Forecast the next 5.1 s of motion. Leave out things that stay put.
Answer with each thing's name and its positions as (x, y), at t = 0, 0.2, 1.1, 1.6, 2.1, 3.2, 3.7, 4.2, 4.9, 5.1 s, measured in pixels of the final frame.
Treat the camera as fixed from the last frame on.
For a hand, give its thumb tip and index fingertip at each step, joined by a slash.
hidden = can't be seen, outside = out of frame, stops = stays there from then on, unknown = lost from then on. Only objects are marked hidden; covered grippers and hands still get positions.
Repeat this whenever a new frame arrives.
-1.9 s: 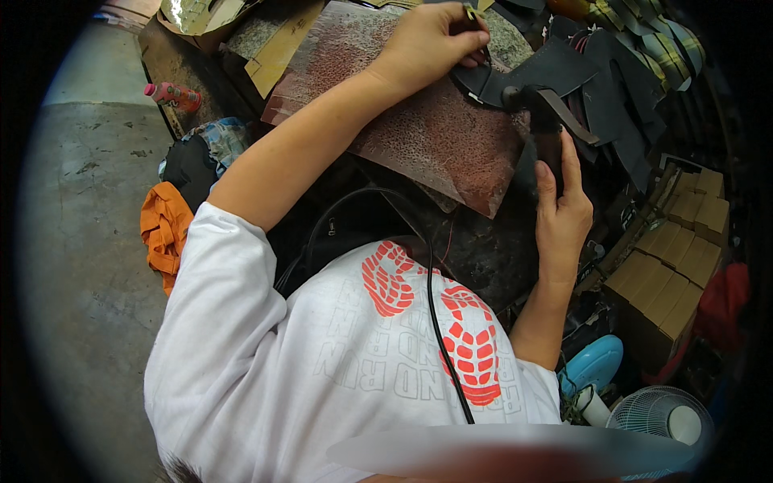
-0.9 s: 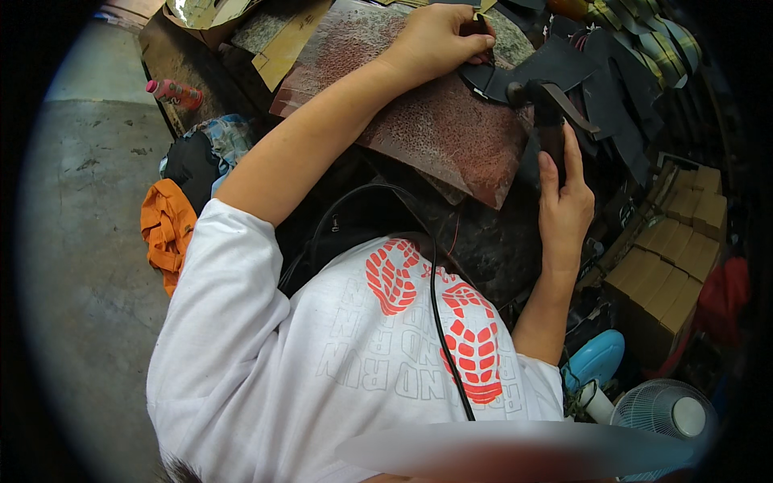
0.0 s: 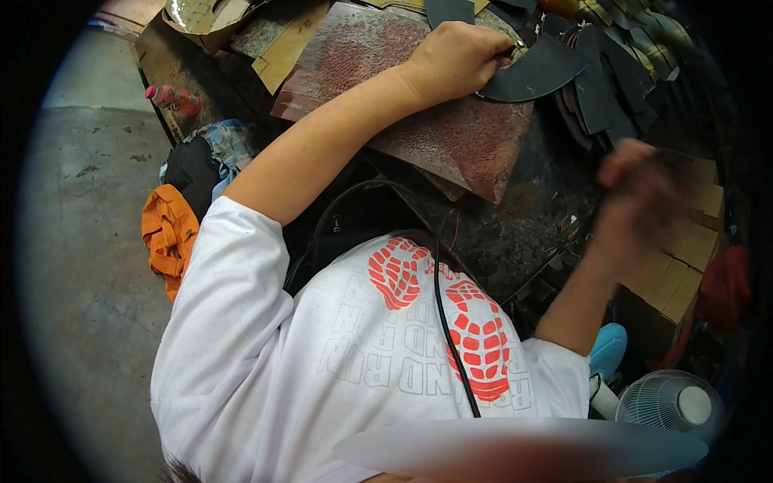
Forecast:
claw hammer: (652, 187) (573, 91) (520, 100) (524, 84) (536, 92) (537, 128) (569, 49) (631, 68) (587, 89) (545, 118)
thin metal hole punch: (510, 47) (501, 44) (492, 35) (484, 33) (483, 31) (491, 44) (502, 70) (483, 54) (448, 27) (447, 24)
curved black leather shoe upper: (507, 83) (507, 83) (507, 83) (507, 83) (507, 83) (507, 83) (507, 83) (507, 83) (507, 83) (489, 85)
left hand: (499, 59)/(508, 47) (500, 52)/(504, 39) (502, 46)/(493, 33) (487, 38)/(479, 35) (488, 40)/(475, 34) (491, 59)/(490, 42) (490, 76)/(486, 59) (490, 77)/(486, 62) (458, 37)/(461, 29) (447, 17)/(452, 19)
right hand: (632, 149)/(631, 117) (563, 129)/(579, 100) (513, 130)/(532, 95) (523, 115)/(539, 82) (531, 120)/(541, 98) (532, 153)/(547, 118) (519, 66)/(550, 52) (573, 62)/(604, 62) (553, 110)/(569, 102) (539, 143)/(553, 131)

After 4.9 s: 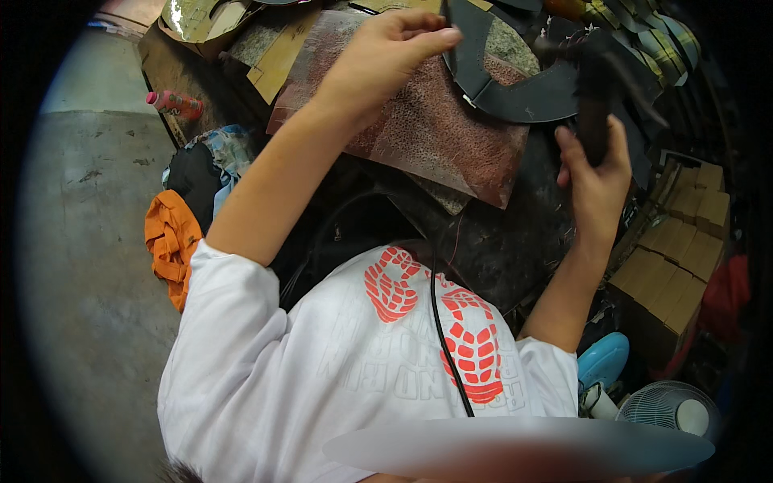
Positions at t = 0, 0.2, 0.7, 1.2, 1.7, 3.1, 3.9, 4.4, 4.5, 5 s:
claw hammer: (594, 99) (551, 127) (554, 114) (550, 114) (551, 116) (694, 225) (552, 112) (558, 118) (547, 116) (547, 114)
thin metal hole punch: (449, 34) (448, 30) (475, 17) (481, 24) (482, 29) (520, 41) (480, 15) (498, 20) (493, 20) (478, 26)
curved black leather shoe upper: (490, 97) (490, 98) (487, 74) (493, 77) (493, 77) (493, 77) (490, 72) stops
left hand: (460, 45)/(464, 35) (448, 23)/(454, 24) (483, 27)/(476, 28) (487, 33)/(480, 31) (486, 38)/(489, 37) (512, 51)/(517, 42) (485, 28)/(483, 29) (499, 33)/(494, 32) (493, 30)/(488, 23) (483, 38)/(483, 36)
right hand: (559, 122)/(576, 112) (544, 155)/(558, 140) (549, 149)/(563, 125) (545, 145)/(557, 128) (546, 145)/(558, 127) (713, 188)/(673, 137) (548, 147)/(563, 123) (552, 154)/(571, 126) (545, 149)/(563, 123) (545, 149)/(563, 123)

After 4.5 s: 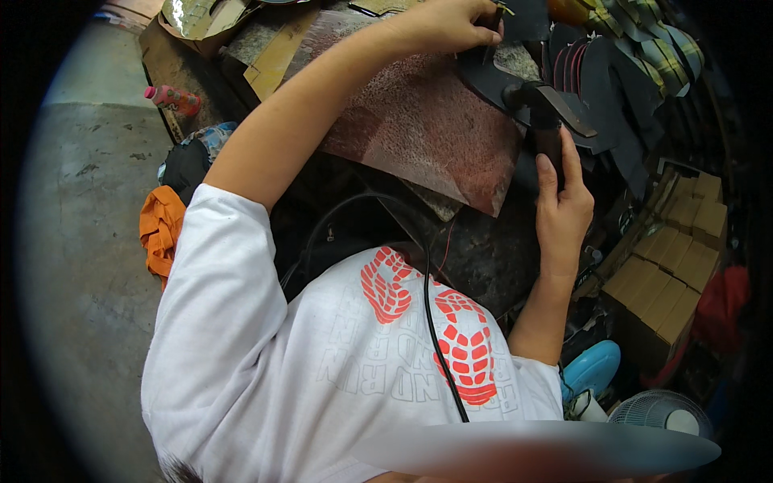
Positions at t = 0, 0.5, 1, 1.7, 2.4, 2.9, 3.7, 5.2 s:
claw hammer: (545, 123) (545, 121) (546, 120) (578, 111) (551, 119) (578, 117) (675, 253) (575, 142)
thin metal hole punch: (494, 24) (478, 30) (478, 30) (507, 42) (488, 34) (511, 49) (504, 39) (500, 27)
curved black leather shoe upper: (483, 77) (485, 80) (485, 80) (485, 80) (485, 80) (485, 80) (485, 80) (518, 65)
left hand: (493, 35)/(489, 28) (483, 43)/(483, 41) (481, 42)/(479, 42) (500, 55)/(507, 43) (497, 49)/(491, 39) (506, 61)/(513, 48) (505, 57)/(502, 46) (478, 5)/(480, 5)
right hand: (541, 157)/(560, 131) (541, 156)/(561, 131) (542, 157)/(561, 131) (568, 144)/(584, 115) (555, 159)/(576, 129) (564, 159)/(587, 129) (689, 235)/(683, 180) (560, 179)/(578, 153)

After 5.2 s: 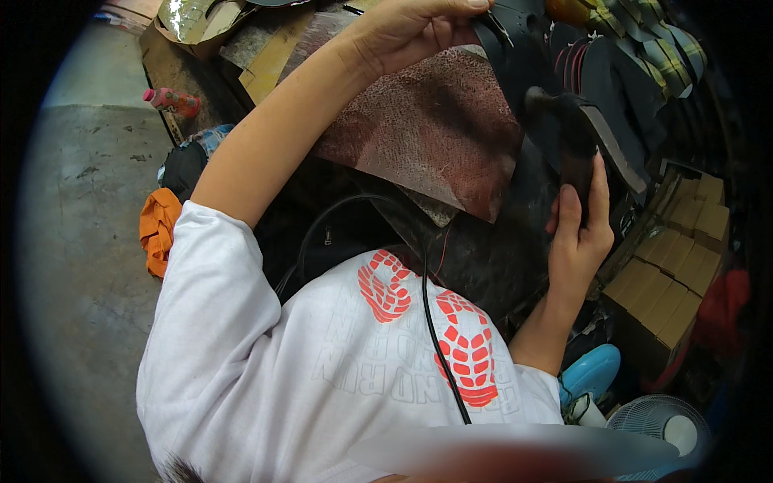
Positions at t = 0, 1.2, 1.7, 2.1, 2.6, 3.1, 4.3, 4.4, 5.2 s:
claw hammer: (575, 145) (546, 130) (544, 131) (546, 130) (685, 264) (551, 126) (554, 135) (554, 135) (586, 126)
thin metal hole punch: (498, 27) (478, 23) (472, 31) (475, 32) (517, 48) (479, 30) (486, 40) (486, 40) (523, 52)
curved black leather shoe upper: (517, 66) (478, 81) (487, 109) stops
left hand: (475, 4)/(476, 4) (481, 32)/(478, 32) (483, 41)/(482, 42) (480, 41)/(479, 46) (509, 62)/(514, 50) (485, 40)/(484, 44) (496, 50)/(496, 46) (497, 52)/(496, 47) (512, 68)/(518, 54)
right hand: (559, 184)/(578, 157) (538, 169)/(561, 144) (536, 169)/(558, 144) (537, 168)/(558, 144) (683, 247)/(669, 188) (546, 161)/(568, 134) (549, 171)/(569, 143) (549, 172)/(569, 144) (576, 156)/(596, 130)

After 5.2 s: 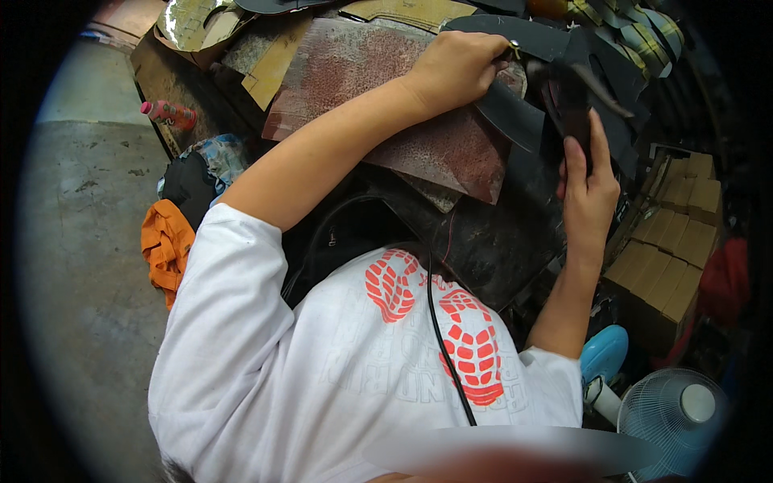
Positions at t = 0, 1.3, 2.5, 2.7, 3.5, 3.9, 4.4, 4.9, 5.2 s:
claw hammer: (572, 109) (565, 119) (581, 116) (557, 131) (543, 132) (540, 126) (539, 115) stops
thin metal hole punch: (508, 47) (508, 52) (522, 71) (506, 47) (469, 31) (466, 30) (463, 28) stops
curved black leather shoe upper: (501, 105) (501, 105) (501, 105) (501, 105) (492, 77) (487, 68) (466, 61) (475, 79) (475, 79)
left hand: (499, 62)/(504, 49) (505, 66)/(509, 54) (515, 81)/(524, 64) (501, 61)/(505, 52) (457, 13)/(459, 13) outside outside (472, 35)/(472, 32) (470, 38)/(465, 34)
right hand: (566, 137)/(582, 113) (556, 156)/(573, 125) (565, 146)/(582, 112) (552, 167)/(570, 140) (539, 166)/(556, 141) (535, 158)/(553, 133) (540, 149)/(556, 119) (534, 150)/(550, 125) (535, 151)/(551, 124)

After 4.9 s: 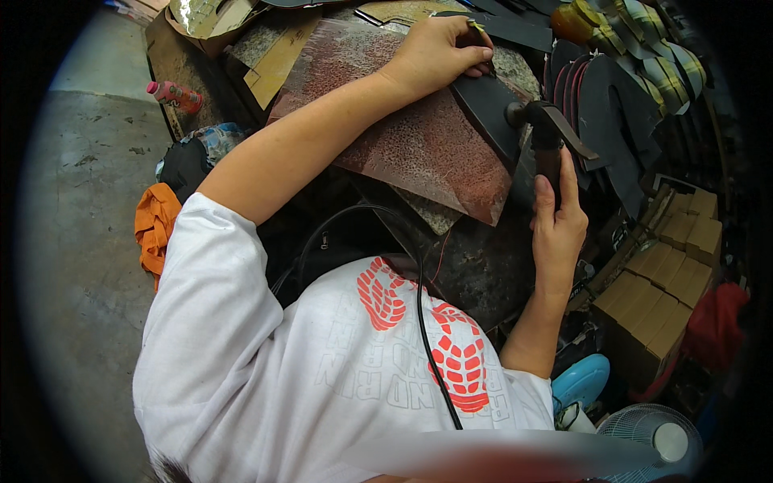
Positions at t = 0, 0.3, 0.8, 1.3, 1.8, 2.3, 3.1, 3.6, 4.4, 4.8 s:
claw hammer: (546, 140) (547, 140) (547, 142) (572, 137) (568, 138) (553, 146) (582, 134) (556, 143) stops
thin metal hole punch: (479, 41) (478, 40) (479, 41) (497, 42) (509, 52) (493, 46) (521, 59) (502, 50) (500, 45) (509, 56)
left hand: (491, 51)/(491, 48) (489, 53)/(484, 48) (483, 48)/(482, 50) (505, 60)/(504, 45) (504, 64)/(506, 54) (497, 55)/(495, 58) (513, 74)/(519, 63) (506, 59)/(499, 62) (509, 54)/(504, 61) (510, 64)/(504, 67)
right hand: (539, 178)/(558, 153) (540, 179)/(560, 152) (539, 177)/(560, 153) (568, 174)/(588, 145) (560, 170)/(584, 143) (547, 182)/(572, 157) (566, 175)/(591, 148) (548, 182)/(569, 157) (547, 185)/(569, 158) (542, 190)/(562, 166)

